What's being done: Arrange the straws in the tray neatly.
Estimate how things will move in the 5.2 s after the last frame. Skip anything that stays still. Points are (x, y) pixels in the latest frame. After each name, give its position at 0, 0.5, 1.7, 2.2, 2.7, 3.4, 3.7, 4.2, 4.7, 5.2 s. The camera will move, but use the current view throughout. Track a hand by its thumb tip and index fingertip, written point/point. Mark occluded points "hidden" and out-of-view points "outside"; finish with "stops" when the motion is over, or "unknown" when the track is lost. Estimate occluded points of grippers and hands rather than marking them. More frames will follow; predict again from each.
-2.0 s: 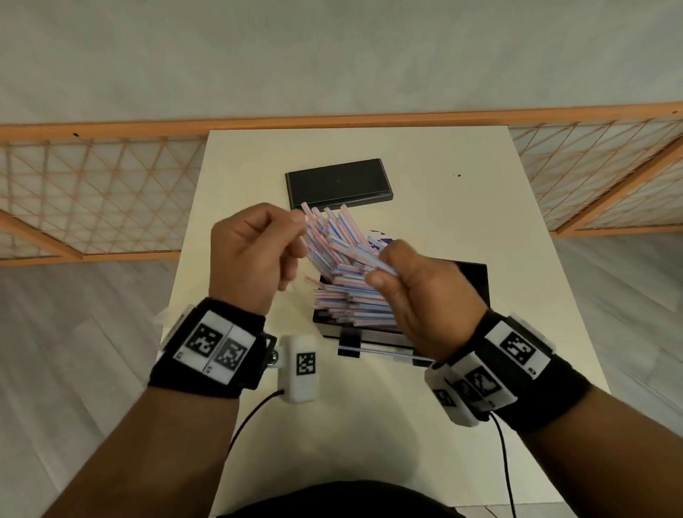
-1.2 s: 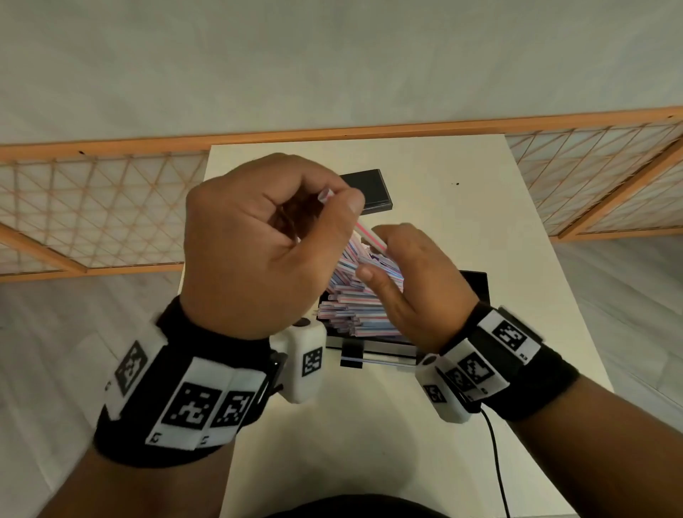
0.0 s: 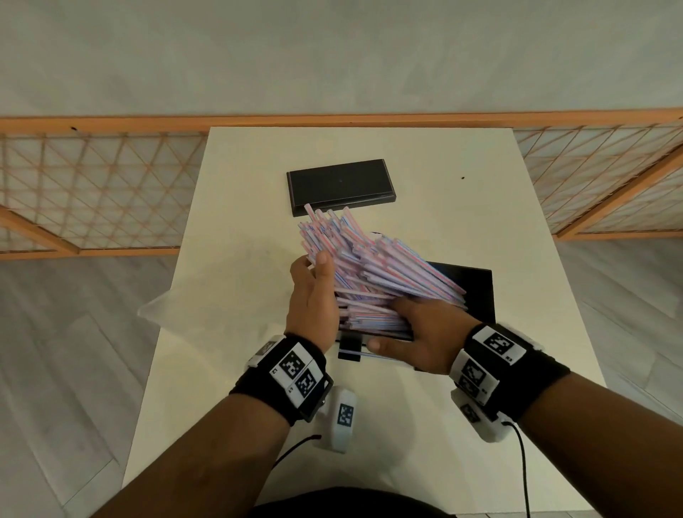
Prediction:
bunch of pink and blue striped straws: (371, 276) (371, 275) (373, 283) (371, 281) (368, 289) (372, 287) (362, 288) stops
left hand: (321, 245)/(318, 254) (324, 252)/(323, 260) (356, 259)/(332, 263) (341, 253)/(329, 268) (347, 255)/(345, 250) (351, 253)/(336, 249) (311, 239)/(325, 253) (271, 234)/(289, 239) (294, 233)/(292, 235) (304, 235)/(298, 236)
right hand: (370, 344)/(383, 312) (357, 343)/(378, 315) (393, 356)/(407, 316) (363, 360)/(385, 317) (373, 363)/(386, 329) (373, 364)/(361, 302) (360, 367)/(356, 309) (356, 374)/(345, 298) (345, 363)/(352, 303) (341, 370)/(342, 303)

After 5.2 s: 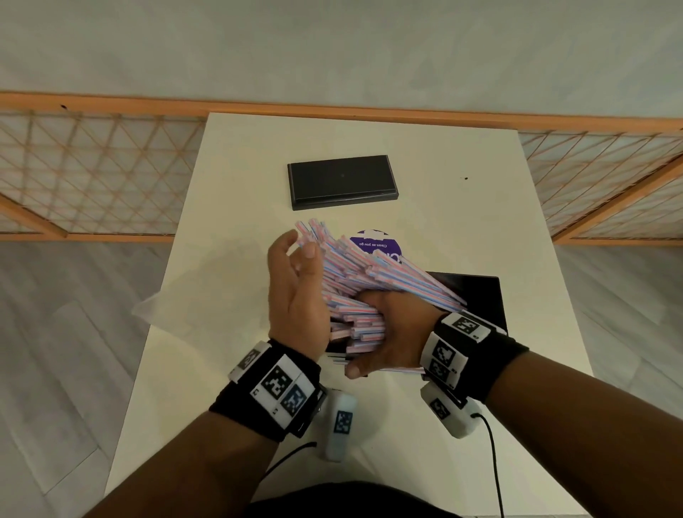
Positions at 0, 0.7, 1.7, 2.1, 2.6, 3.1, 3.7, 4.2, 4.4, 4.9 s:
bunch of pink and blue striped straws: (363, 286) (366, 289) (362, 288) (362, 285) (375, 301) (375, 295) (366, 290) (367, 288) (366, 285) (369, 293)
left hand: (310, 234)/(301, 233) (345, 257)/(322, 260) (329, 264)/(325, 253) (350, 267)/(341, 249) (370, 277)/(338, 260) (367, 271)/(333, 258) (357, 268)/(336, 258) (365, 274)/(343, 262) (367, 276)/(347, 258) (341, 259)/(338, 252)
right hand: (341, 373)/(343, 303) (374, 372)/(385, 324) (355, 375)/(363, 326) (342, 367)/(362, 325) (429, 370)/(429, 335) (407, 374)/(401, 336) (375, 385)/(366, 328) (366, 387)/(362, 326) (355, 382)/(355, 321) (369, 385)/(365, 325)

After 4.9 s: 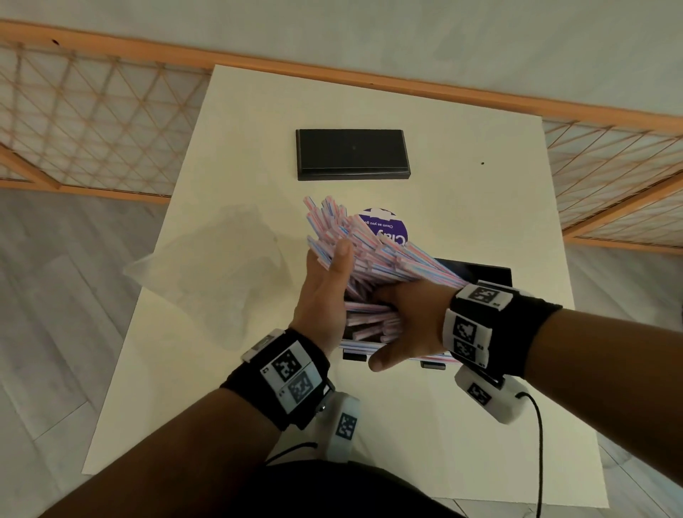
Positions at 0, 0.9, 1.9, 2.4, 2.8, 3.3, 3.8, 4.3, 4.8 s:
bunch of pink and blue striped straws: (374, 273) (377, 281) (381, 283) (383, 285) (384, 283) (383, 280) (383, 274) (385, 276) (383, 284)
left hand: (349, 234)/(345, 227) (334, 228)/(321, 224) (378, 247)/(337, 235) (363, 250)/(347, 240) (363, 249)/(347, 236) (351, 245)/(333, 256) (352, 242)/(335, 243) (356, 248)/(340, 239) (362, 244)/(339, 238)
right hand: (365, 367)/(366, 306) (394, 377)/(390, 317) (399, 368)/(395, 308) (405, 331)/(401, 323) (395, 366)/(406, 316) (371, 355)/(399, 309) (362, 359)/(391, 302) (390, 357)/(396, 322) (405, 358)/(409, 314)

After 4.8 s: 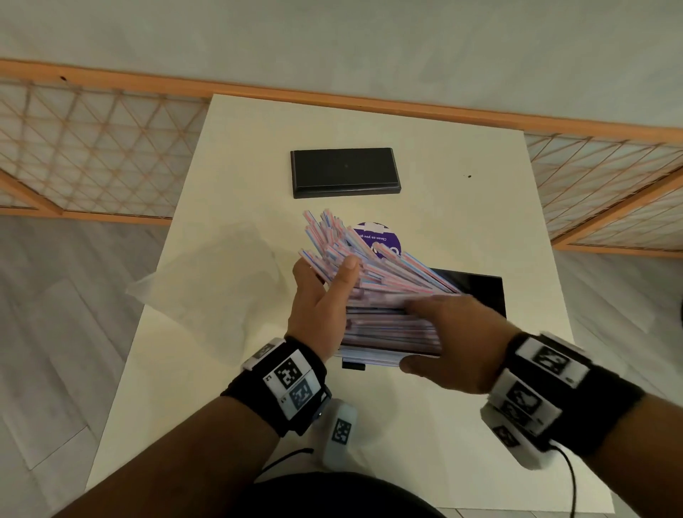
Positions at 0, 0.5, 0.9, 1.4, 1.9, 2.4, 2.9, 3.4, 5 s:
bunch of pink and blue striped straws: (376, 293) (375, 291) (376, 289) (374, 292) (376, 285) (381, 301) (374, 298) (370, 294) (396, 292)
left hand: (353, 254)/(333, 250) (339, 253)/(328, 252) (356, 255)/(344, 244) (358, 253)/(343, 240) (372, 271)/(356, 245) (360, 254)/(348, 250) (350, 247)/(342, 248) (304, 224)/(275, 209) (405, 263)/(411, 266)
right hand: (399, 363)/(402, 321) (400, 340)/(413, 311) (355, 362)/(388, 307) (366, 365)/(384, 313) (355, 366)/(388, 303) (446, 316)/(467, 299) (420, 309)/(428, 309) (389, 363)/(400, 294) (434, 345)/(436, 298)

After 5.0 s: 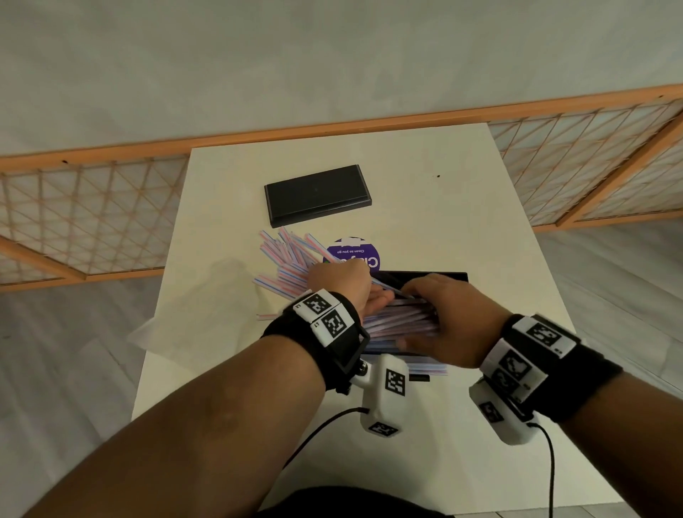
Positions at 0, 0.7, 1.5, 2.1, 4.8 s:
bunch of pink and blue striped straws: (357, 301) (339, 315) (323, 313) (332, 309) (354, 297)
left hand: (364, 272)/(369, 274) (362, 249)/(367, 274) (256, 171)/(288, 202) (275, 236)/(312, 244) (362, 228)/(351, 243)
right hand: (395, 346)/(397, 300) (367, 282)/(365, 286) (307, 299)/(348, 306) (327, 356)/(338, 288) (348, 359)/(335, 314)

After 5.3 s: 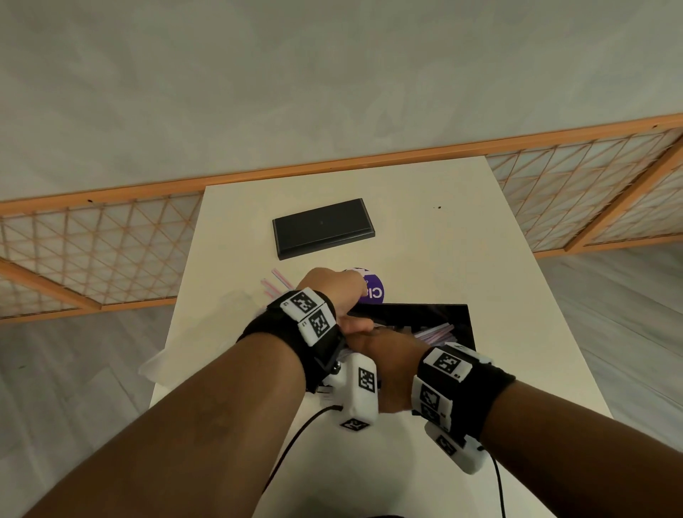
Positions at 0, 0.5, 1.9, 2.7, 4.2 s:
bunch of pink and blue striped straws: (361, 333) (360, 332) (331, 343) (339, 346) (341, 344)
left hand: (367, 293)/(362, 292) (353, 286)/(356, 291) (230, 263)/(238, 279) (307, 323)/(313, 326) (284, 295)/(292, 298)
right hand: (355, 404)/(339, 342) (354, 378)/(347, 339) (324, 412)/(333, 309) (294, 385)/(319, 326) (323, 395)/(347, 323)

